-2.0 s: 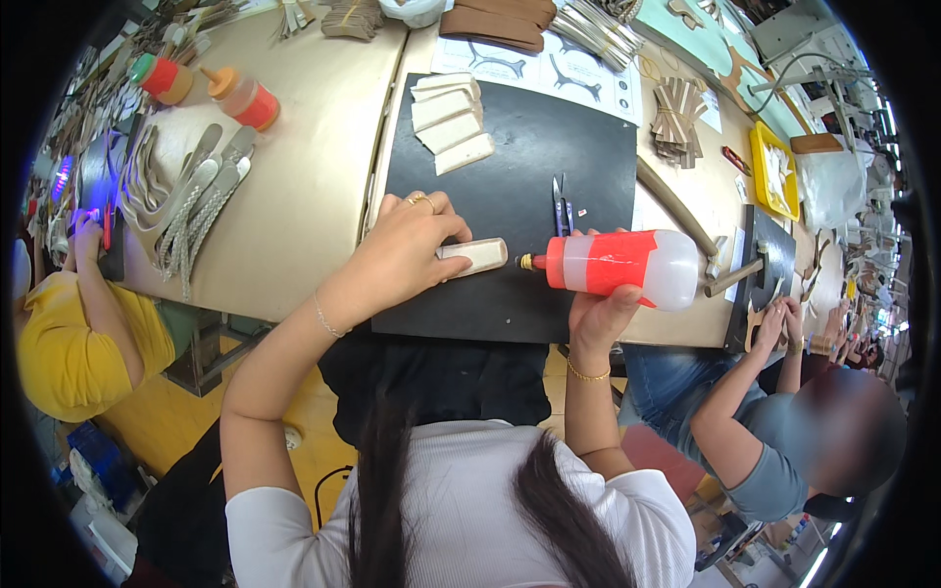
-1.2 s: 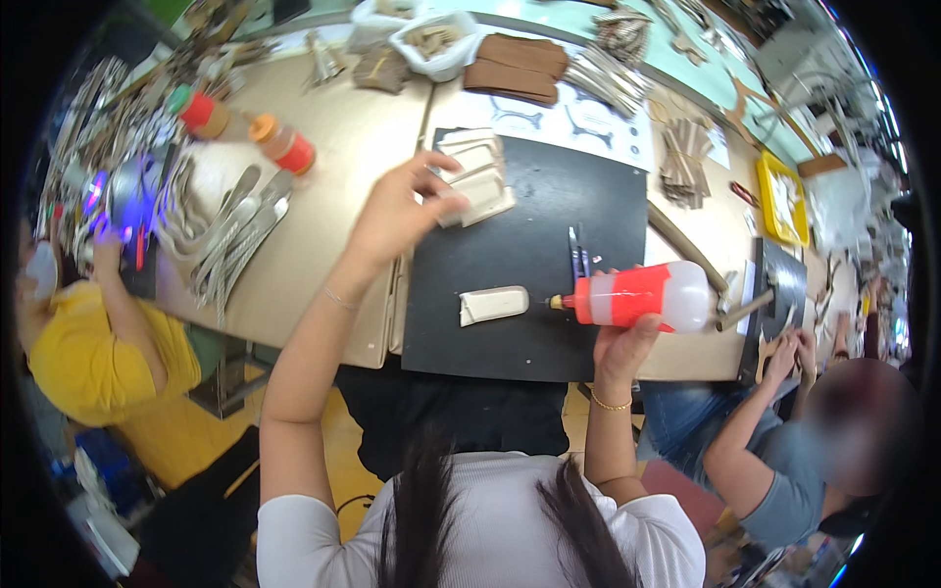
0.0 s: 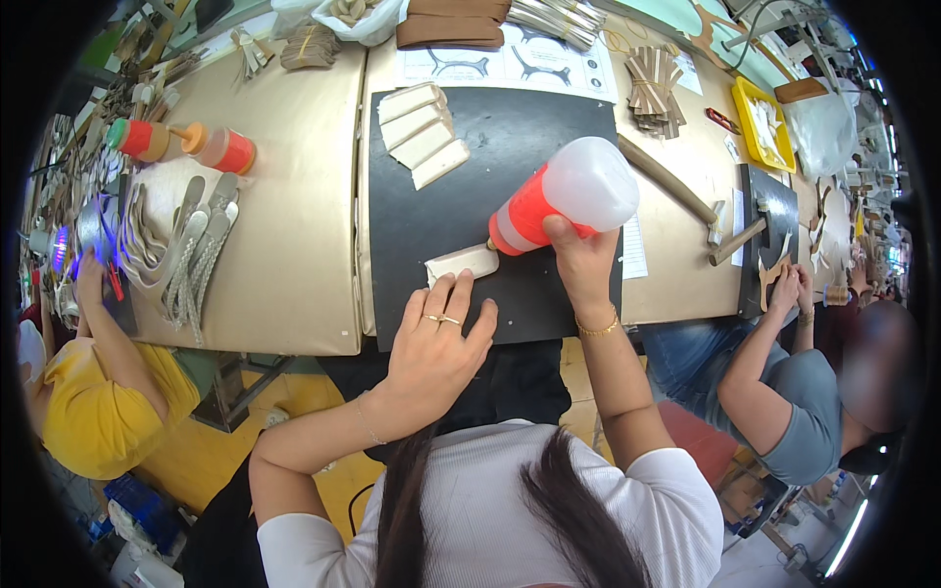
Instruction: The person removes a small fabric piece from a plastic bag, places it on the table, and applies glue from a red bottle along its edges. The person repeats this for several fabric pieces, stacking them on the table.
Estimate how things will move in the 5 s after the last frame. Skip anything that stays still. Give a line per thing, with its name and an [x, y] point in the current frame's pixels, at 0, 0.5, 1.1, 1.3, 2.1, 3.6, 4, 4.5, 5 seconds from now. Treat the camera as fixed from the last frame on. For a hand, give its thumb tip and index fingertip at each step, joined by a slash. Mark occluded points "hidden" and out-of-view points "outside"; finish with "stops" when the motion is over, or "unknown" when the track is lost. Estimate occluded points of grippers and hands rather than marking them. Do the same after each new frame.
large red-labeled glue bottle: [559, 198] [486, 196] [568, 206] [560, 209] [580, 263] [604, 235] [601, 220] stops
small beige fabric piece: [462, 263] [462, 263] [462, 263] [462, 263] [462, 263] [460, 260] [453, 240] [416, 123] [421, 135]
left hand: [482, 340]/[489, 301] [480, 337]/[486, 304] [477, 331]/[484, 303] [476, 329]/[482, 298] [444, 261]/[441, 241] [438, 261]/[439, 249] [437, 247]/[435, 240] [402, 154]/[394, 133] [396, 141]/[391, 129]
right hand: [541, 216]/[553, 181] [457, 229]/[467, 187] [549, 217]/[563, 182] [533, 232]/[556, 192] [565, 297]/[588, 223] [620, 255]/[615, 204] [610, 243]/[614, 191] [608, 229]/[608, 185] [612, 228]/[606, 184]

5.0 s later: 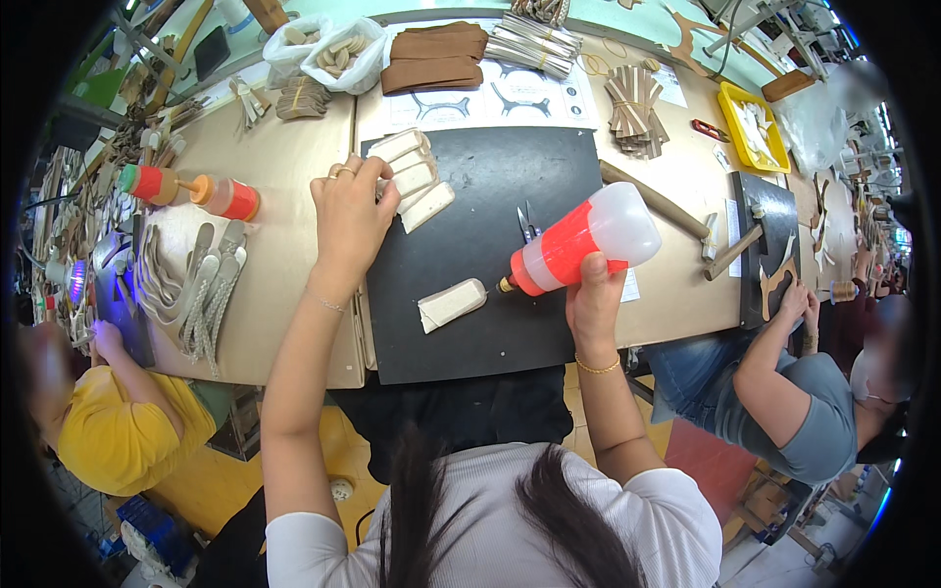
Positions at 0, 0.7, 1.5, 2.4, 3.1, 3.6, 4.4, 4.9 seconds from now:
large red-labeled glue bottle: [582, 243] [515, 215] [531, 216] [560, 298] [612, 281] [581, 277] [573, 276] [591, 264]
small beige fabric piece: [451, 303] [451, 303] [451, 303] [451, 303] [453, 296] [442, 269] [424, 204] [417, 200]
left hand: [388, 186]/[382, 174] [478, 369]/[486, 336] [480, 361]/[485, 333] [435, 297]/[430, 274] [433, 291]/[429, 282] [424, 265]/[425, 267] [403, 200]/[396, 196] [385, 182]/[390, 173]
right hand: [592, 257]/[589, 212] [489, 230]/[501, 202] [510, 222]/[524, 194] [544, 336]/[567, 254] [622, 315]/[619, 241] [577, 313]/[606, 231] [586, 314]/[574, 224] [604, 300]/[607, 218]

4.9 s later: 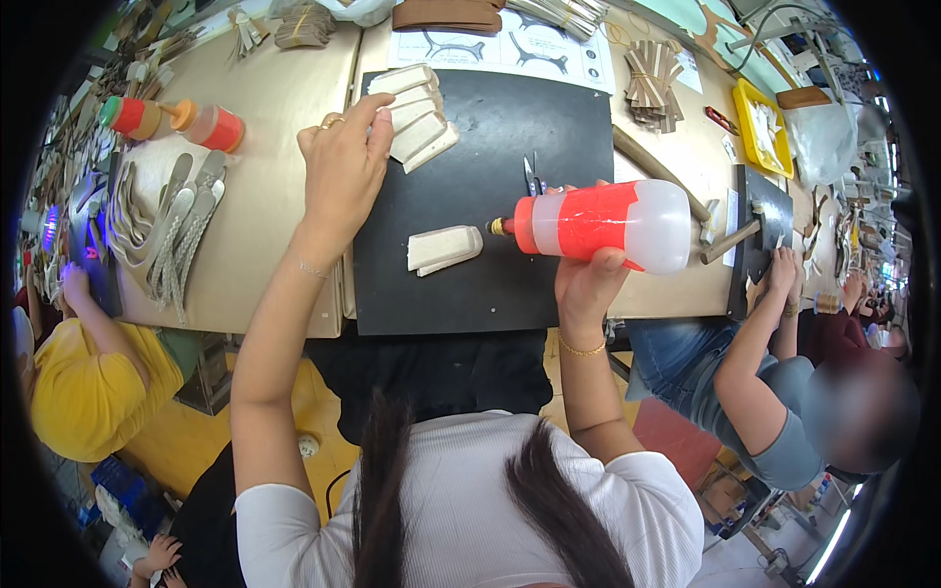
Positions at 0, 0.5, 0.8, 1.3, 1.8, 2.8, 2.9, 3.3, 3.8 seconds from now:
large red-labeled glue bottle: [600, 225] [548, 174] [521, 162] [418, 166] [538, 172] [562, 239] [552, 247] [498, 268] [627, 231]
small beige fabric piece: [444, 247] [444, 247] [444, 247] [444, 247] [444, 247] [444, 247] [444, 247] [449, 243] [419, 147]
left hand: [386, 114]/[391, 108] [464, 326]/[455, 291] [471, 329]/[472, 290] [474, 329]/[474, 288] [431, 242]/[436, 221] [432, 242]/[423, 239] [434, 242]/[423, 238] [435, 243]/[422, 237] [409, 149]/[402, 149]
right hand: [615, 262]/[618, 182] [534, 187]/[540, 160] [491, 177]/[503, 151] [386, 205]/[406, 162] [520, 182]/[529, 156] [535, 267]/[574, 207] [523, 278]/[561, 208] [464, 307]/[505, 222] [654, 258]/[631, 193]

